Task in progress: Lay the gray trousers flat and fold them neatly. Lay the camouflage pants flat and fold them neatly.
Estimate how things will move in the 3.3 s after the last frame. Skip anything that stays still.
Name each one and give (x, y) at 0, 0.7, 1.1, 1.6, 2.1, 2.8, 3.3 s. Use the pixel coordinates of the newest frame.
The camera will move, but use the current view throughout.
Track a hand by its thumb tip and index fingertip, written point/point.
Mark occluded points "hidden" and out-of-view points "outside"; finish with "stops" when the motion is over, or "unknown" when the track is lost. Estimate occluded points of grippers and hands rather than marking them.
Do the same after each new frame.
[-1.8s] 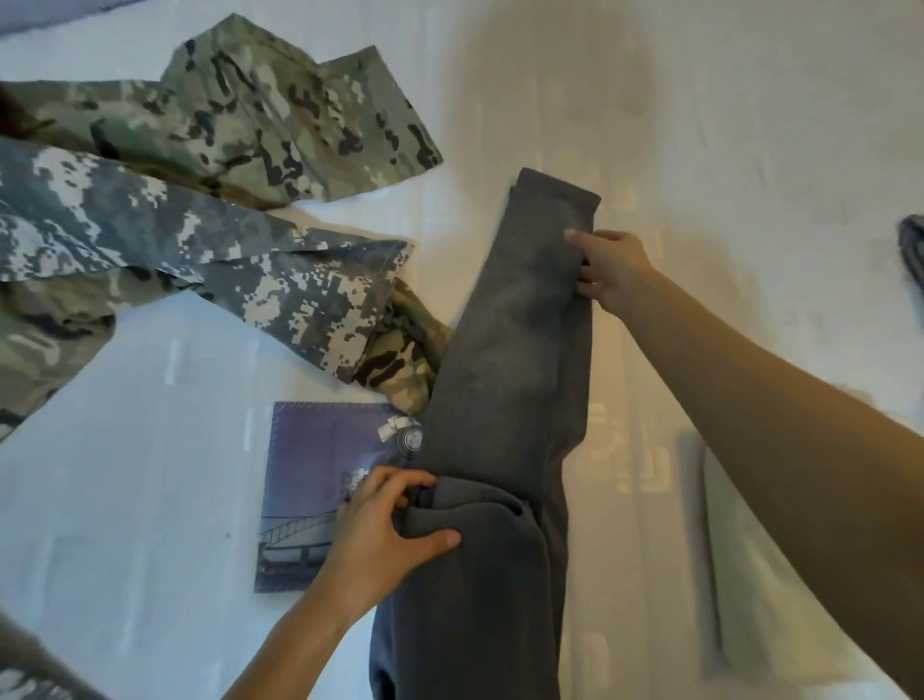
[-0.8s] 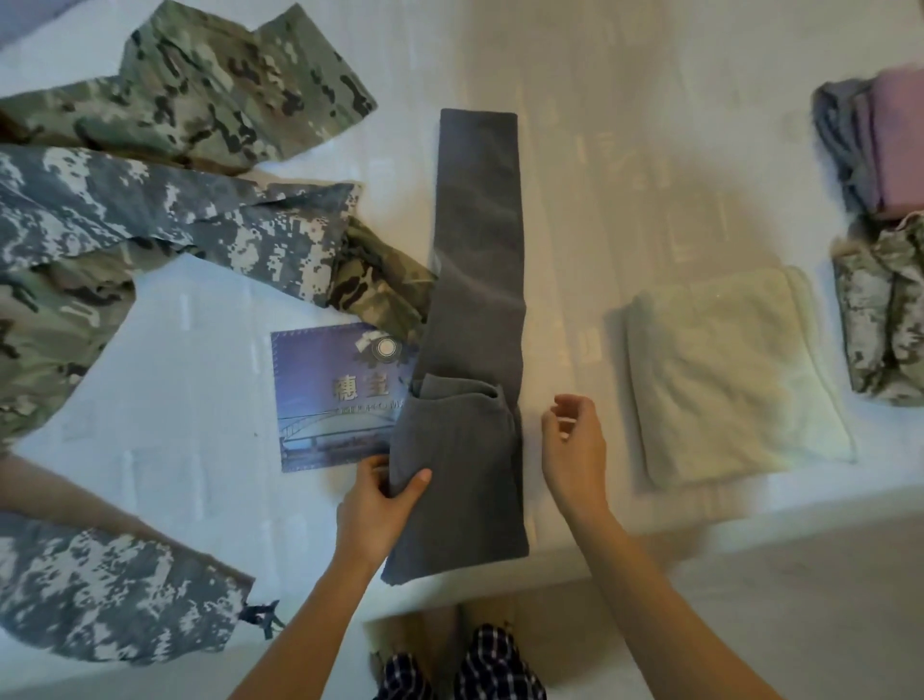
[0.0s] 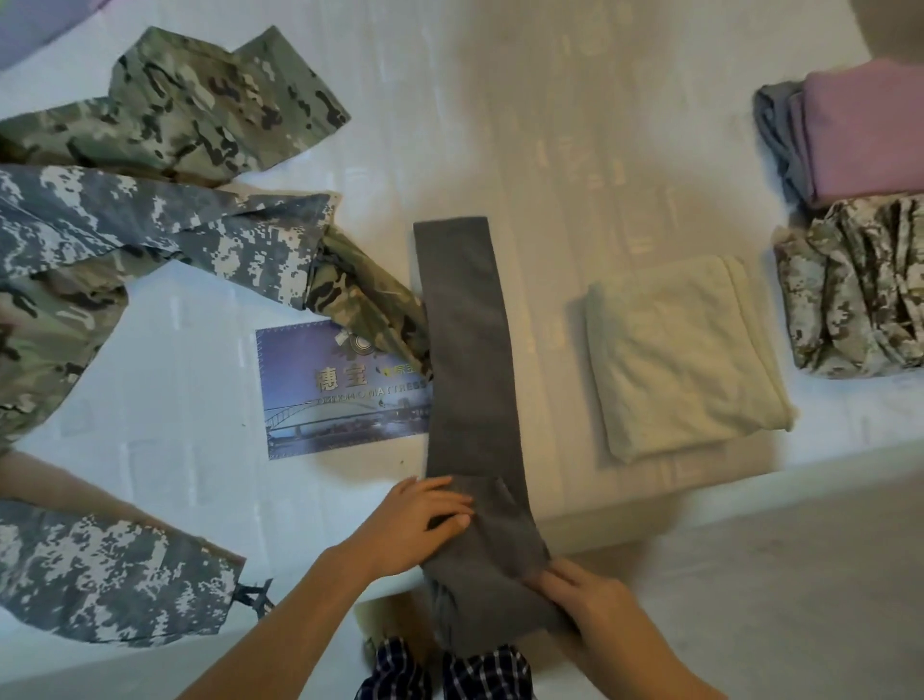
gray trousers: (476, 455) (485, 379) (477, 391) (503, 402) (482, 353) (704, 349) (668, 376)
left hand: (469, 513)/(480, 504) (488, 446)/(436, 419) (451, 463)/(415, 422) (429, 413)/(459, 415) (474, 371)/(424, 375) (495, 450)/(479, 431) (127, 627)/(112, 612)
right hand: (540, 662)/(517, 609) (500, 535)/(506, 441) (513, 513)/(492, 460) (543, 430)/(549, 377) (484, 364)/(503, 368) (709, 373)/(747, 335) (371, 503)/(367, 475)

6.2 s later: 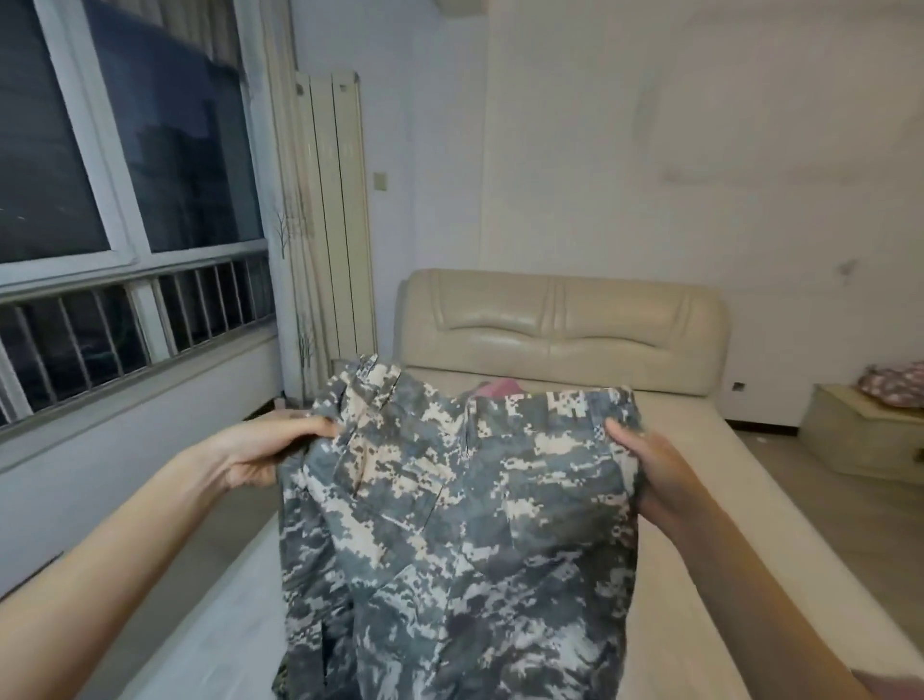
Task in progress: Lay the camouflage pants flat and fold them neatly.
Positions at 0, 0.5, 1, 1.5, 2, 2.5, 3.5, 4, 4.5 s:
gray digital camouflage pants: (469, 541) (518, 550) (511, 553) (567, 477) (629, 578) outside outside outside outside
right hand: (599, 424)/(575, 421) (545, 394)/(508, 354) (588, 374)/(584, 357) (664, 314)/(672, 297) (710, 649)/(717, 622) outside outside outside outside

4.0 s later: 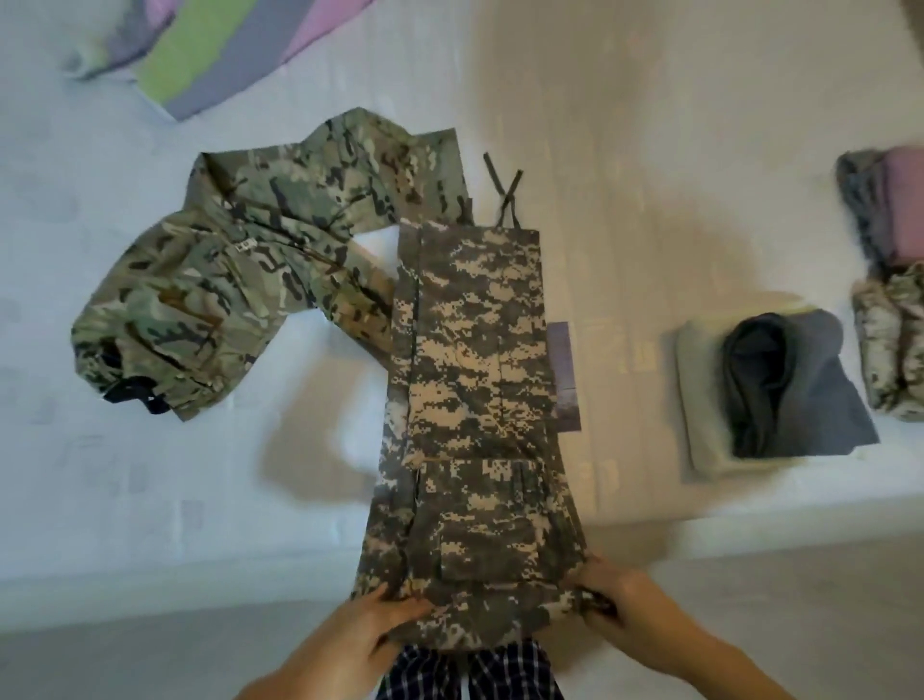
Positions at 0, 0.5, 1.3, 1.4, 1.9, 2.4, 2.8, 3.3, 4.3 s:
gray digital camouflage pants: (469, 440) (489, 384) (493, 333) (496, 335) (559, 421) (559, 421) (555, 408) (536, 397) (536, 397)
green multicam camouflage pants: (253, 260) (253, 260) (253, 260) (253, 260) (253, 260) (253, 260) (253, 260) (253, 254) (272, 376)
left hand: (422, 626)/(456, 588) (403, 292)/(405, 285) (444, 360)/(401, 342) (449, 365)/(407, 349) (518, 458)/(510, 449) (522, 380)/(506, 344) (497, 329)/(488, 321) (403, 322)/(359, 332) outside/(121, 610)
right hand: (575, 605)/(553, 590) (573, 323)/(582, 310) (547, 342)/(573, 330) (550, 338)/(577, 336) (623, 438)/(641, 426) (579, 377)/(579, 350) (570, 323)/(579, 313) (524, 396)/(543, 358) outside

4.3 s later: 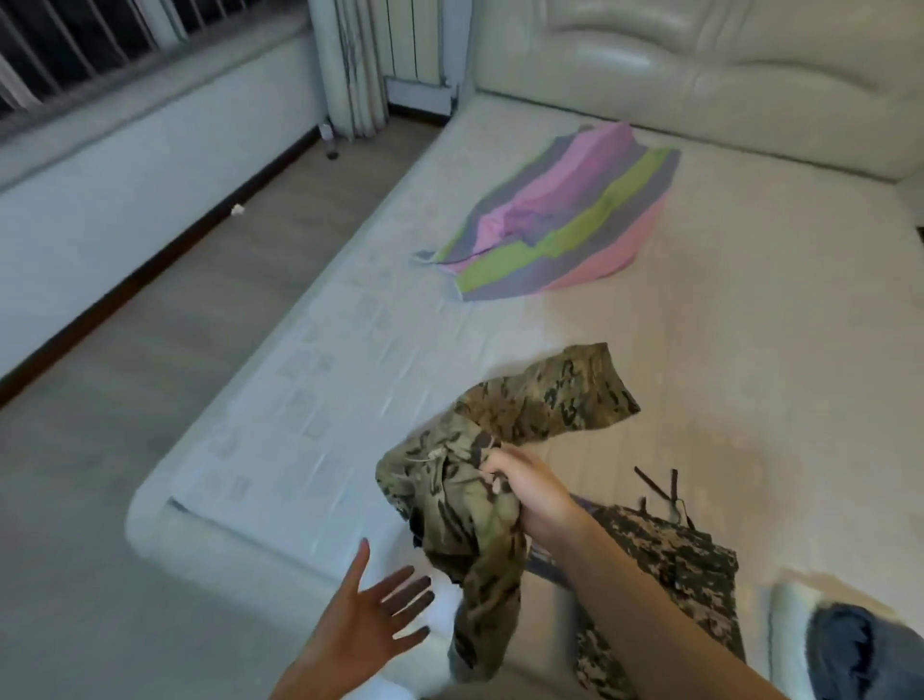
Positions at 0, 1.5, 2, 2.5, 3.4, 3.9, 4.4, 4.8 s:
green multicam camouflage pants: (469, 476) (539, 340) (660, 381) (620, 370) (546, 223) (490, 398) (448, 531) (444, 495)
right hand: (479, 470)/(472, 469) outside unknown

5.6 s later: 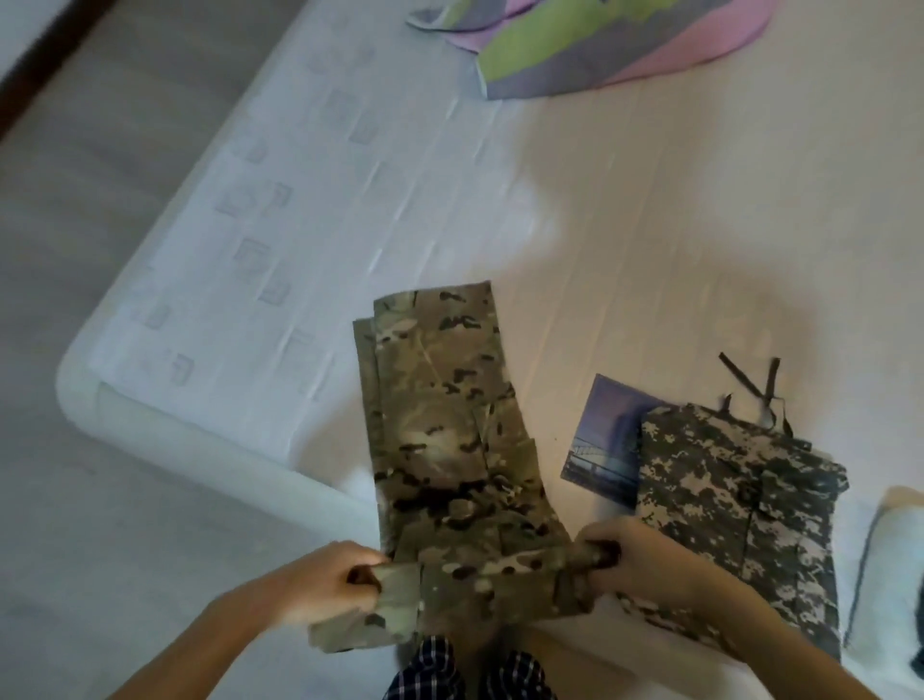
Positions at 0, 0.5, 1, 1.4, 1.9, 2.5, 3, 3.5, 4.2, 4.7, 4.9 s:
gray digital camouflage pants: (744, 520) (744, 520) (744, 520) (744, 520) hidden hidden hidden hidden outside outside outside
green multicam camouflage pants: (450, 469) (432, 405) (448, 449) (719, 557) (707, 524) (702, 574) outside outside outside outside outside
left hand: (377, 601)/(380, 605) (379, 409)/(359, 403) (409, 419)/(406, 425) (722, 541)/(651, 496) (673, 536)/(627, 510) (713, 552)/(665, 545) outside outside outside outside outside
right hand: (581, 582)/(587, 582) (486, 399)/(516, 392) (511, 426)/(514, 420) (908, 635)/(827, 570) (803, 597)/(808, 576) (810, 643)/(770, 632) outside outside outside outside outside

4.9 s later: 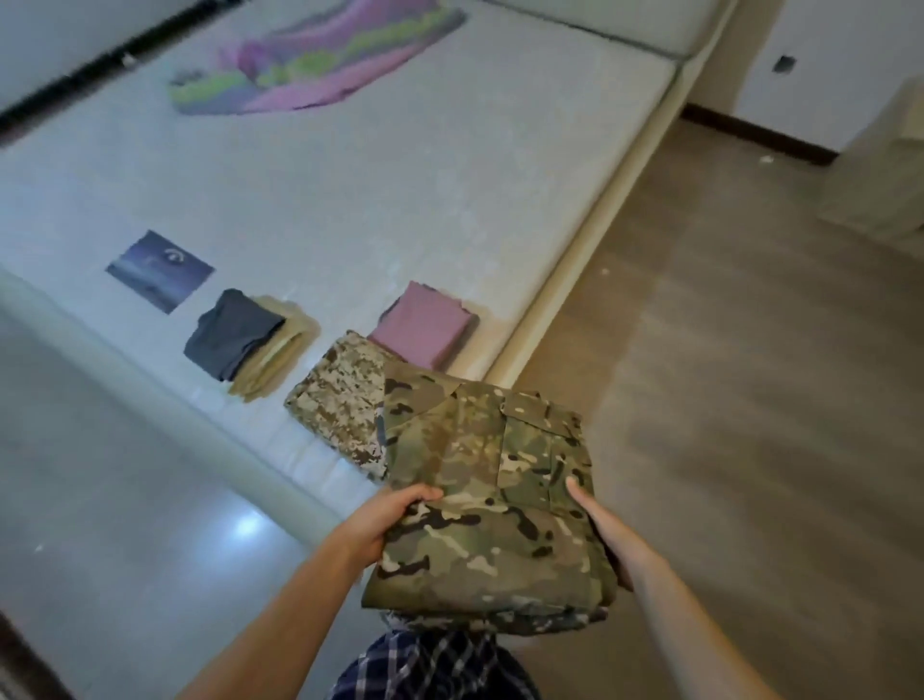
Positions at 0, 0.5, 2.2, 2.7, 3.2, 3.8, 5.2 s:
gray trousers: (231, 333) (231, 333) (231, 333) (231, 333) (231, 333) (231, 333) (351, 239)
green multicam camouflage pants: (488, 498) (462, 387) (343, 367) (351, 420) (322, 426) (279, 435) hidden
tan desert camouflage pants: (344, 397) (344, 397) (236, 628) (296, 503) (345, 398) stops
pale yellow folded towel: (271, 358) (271, 358) (271, 358) (271, 358) (271, 358) (271, 358) (319, 199)
left hand: (448, 500)/(447, 492) (432, 395)/(421, 406) (256, 603)/(260, 619) unknown
right hand: (563, 479)/(548, 503) (495, 352)/(501, 379) (369, 341)/(367, 340) (368, 392)/(377, 374) (355, 335)/(354, 367) (261, 328)/(290, 310) (373, 221)/(352, 211)

